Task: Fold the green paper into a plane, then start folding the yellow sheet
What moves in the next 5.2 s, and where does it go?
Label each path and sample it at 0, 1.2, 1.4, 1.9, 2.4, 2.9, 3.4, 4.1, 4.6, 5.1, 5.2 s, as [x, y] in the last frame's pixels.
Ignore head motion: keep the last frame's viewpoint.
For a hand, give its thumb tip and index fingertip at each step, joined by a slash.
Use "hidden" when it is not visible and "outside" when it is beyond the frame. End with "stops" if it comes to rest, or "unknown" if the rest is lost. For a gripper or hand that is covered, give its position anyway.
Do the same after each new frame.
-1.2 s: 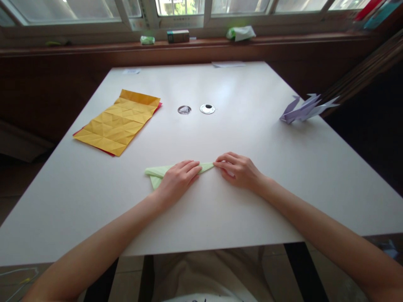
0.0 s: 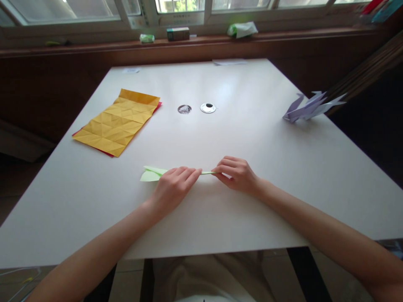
light green folded paper: [173, 174] [168, 170] [167, 170] [165, 169] [171, 173] [192, 181] [203, 181] [225, 199] [221, 208] stops
left hand: [194, 179]/[201, 172] [190, 172]/[194, 171] [190, 172]/[194, 172] [185, 169]/[190, 169] [192, 176]/[197, 174] [199, 186]/[207, 181] [183, 166]/[191, 162] [184, 163]/[193, 157] [199, 172]/[204, 171] [199, 171]/[198, 173] [199, 171]/[199, 173]
right hand: [215, 173]/[215, 177] [214, 180]/[210, 181] [214, 180]/[211, 180] [217, 181]/[217, 179] [216, 182]/[215, 180] [219, 196]/[217, 199] unknown

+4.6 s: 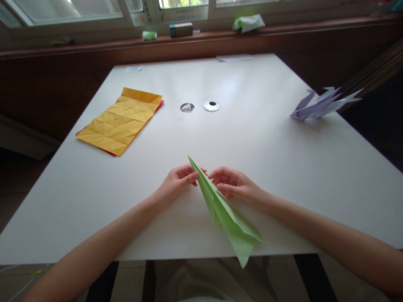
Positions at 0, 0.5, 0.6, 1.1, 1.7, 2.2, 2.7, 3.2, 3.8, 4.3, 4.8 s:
light green folded paper: [224, 211] [222, 210] [222, 210] [227, 201] [227, 176] [228, 175] [232, 175] [234, 173] [235, 164] [236, 168] [235, 168]
left hand: [200, 174]/[206, 172] [201, 172]/[200, 175] [201, 172]/[201, 174] [201, 176]/[205, 172] [196, 178]/[200, 177] [198, 178]/[201, 177] [195, 179]/[200, 181] [195, 180]/[199, 183] [194, 179]/[197, 181] [195, 182]/[196, 186] [193, 186]/[196, 188]
right hand: [216, 186]/[210, 181] [221, 194]/[210, 178] [221, 192]/[211, 178] [219, 198]/[211, 180] [219, 183]/[213, 175] [221, 174]/[216, 175] [223, 179]/[217, 182] [219, 184]/[215, 185] [223, 178]/[218, 181] [225, 182]/[221, 186] [227, 185]/[220, 185]

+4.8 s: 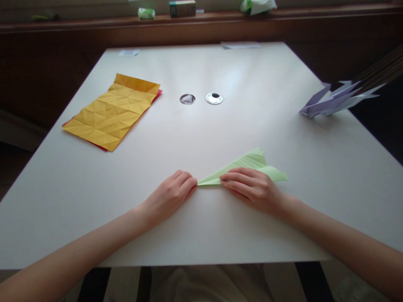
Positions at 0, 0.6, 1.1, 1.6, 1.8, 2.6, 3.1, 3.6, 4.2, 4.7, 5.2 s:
left hand: [193, 188]/[195, 190] [189, 189]/[190, 190] [188, 188]/[191, 189] [189, 189]/[191, 193] [189, 189]/[191, 194] [204, 188]/[211, 188] [200, 195]/[210, 184] [201, 201]/[201, 185] [192, 199]/[191, 187] [188, 186]/[188, 189] [187, 188]/[191, 189]

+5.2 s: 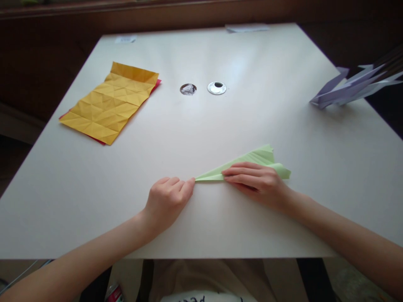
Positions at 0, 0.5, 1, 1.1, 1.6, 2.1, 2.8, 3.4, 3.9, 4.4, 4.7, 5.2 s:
left hand: [187, 183]/[191, 183] [179, 196]/[194, 183] [185, 196]/[190, 182] [185, 197]/[190, 183] [197, 193]/[201, 179] [206, 186]/[203, 185] [213, 188]/[218, 181] [208, 195]/[217, 183] [213, 193]/[222, 182] [217, 197]/[225, 181] [217, 202]/[225, 183] [215, 202]/[225, 184]
right hand: [235, 181]/[226, 183] [236, 183]/[227, 184] [236, 183]/[227, 186] [236, 183]/[227, 185] [236, 184]/[227, 185] [236, 184]/[228, 185] [237, 183]/[230, 186] [238, 179]/[229, 180] [238, 182]/[228, 180] [221, 224]/[223, 181] [221, 226]/[224, 181] [249, 205]/[262, 170]

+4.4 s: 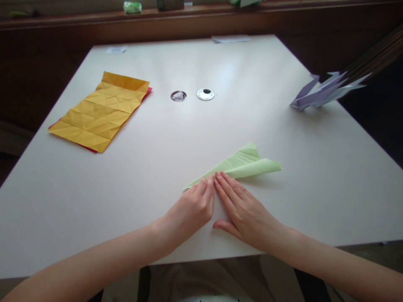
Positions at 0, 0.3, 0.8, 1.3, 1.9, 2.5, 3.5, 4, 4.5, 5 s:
light green folded paper: [237, 167] [238, 167] [234, 167] [235, 167] [234, 168] [233, 169] [227, 171] [229, 163] stops
left hand: [208, 198]/[215, 182] [208, 203]/[215, 184] [207, 203]/[216, 185] [208, 205]/[216, 185] [214, 218]/[212, 189] [200, 219]/[200, 193] [201, 185]/[198, 172] [189, 177]/[192, 179] [192, 182]/[199, 178] [196, 177]/[200, 179]
right hand: [213, 224]/[213, 183] [213, 226]/[214, 182] [239, 203]/[249, 170] [224, 219]/[224, 176] unknown

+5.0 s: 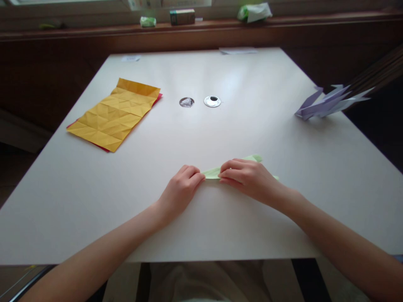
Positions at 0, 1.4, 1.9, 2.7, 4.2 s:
left hand: [202, 179]/[205, 181] [200, 174]/[203, 176] [203, 175]/[204, 179] [216, 209]/[220, 187] [191, 182]/[187, 186]
right hand: [223, 178]/[223, 182] [241, 164]/[245, 168] [231, 170]/[231, 171] [216, 175]/[218, 179] [216, 176]/[219, 180]

